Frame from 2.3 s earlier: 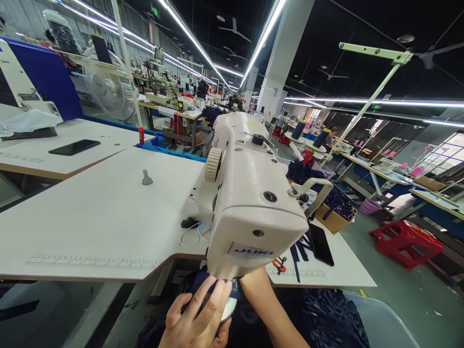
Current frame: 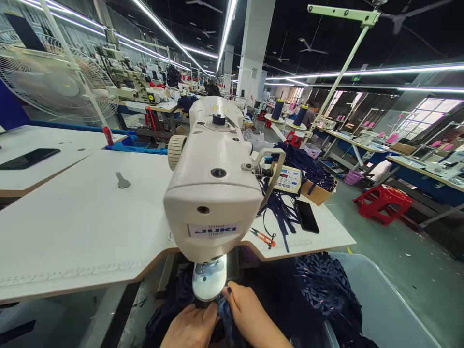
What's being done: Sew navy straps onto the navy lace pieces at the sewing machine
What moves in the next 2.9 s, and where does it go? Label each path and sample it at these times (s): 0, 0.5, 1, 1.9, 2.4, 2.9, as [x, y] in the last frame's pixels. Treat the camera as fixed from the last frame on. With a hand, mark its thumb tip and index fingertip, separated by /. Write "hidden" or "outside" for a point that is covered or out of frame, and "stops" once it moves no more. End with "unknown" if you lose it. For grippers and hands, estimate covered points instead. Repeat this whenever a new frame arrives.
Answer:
navy lace piece with strap: [223, 317] [226, 316] [208, 320] [223, 297] [223, 292] [220, 290]
right hand: [224, 287]/[226, 305] [228, 286]/[228, 301] [208, 292]/[204, 292] [228, 250]/[225, 252] [228, 249]/[221, 252] [226, 249]/[217, 251]

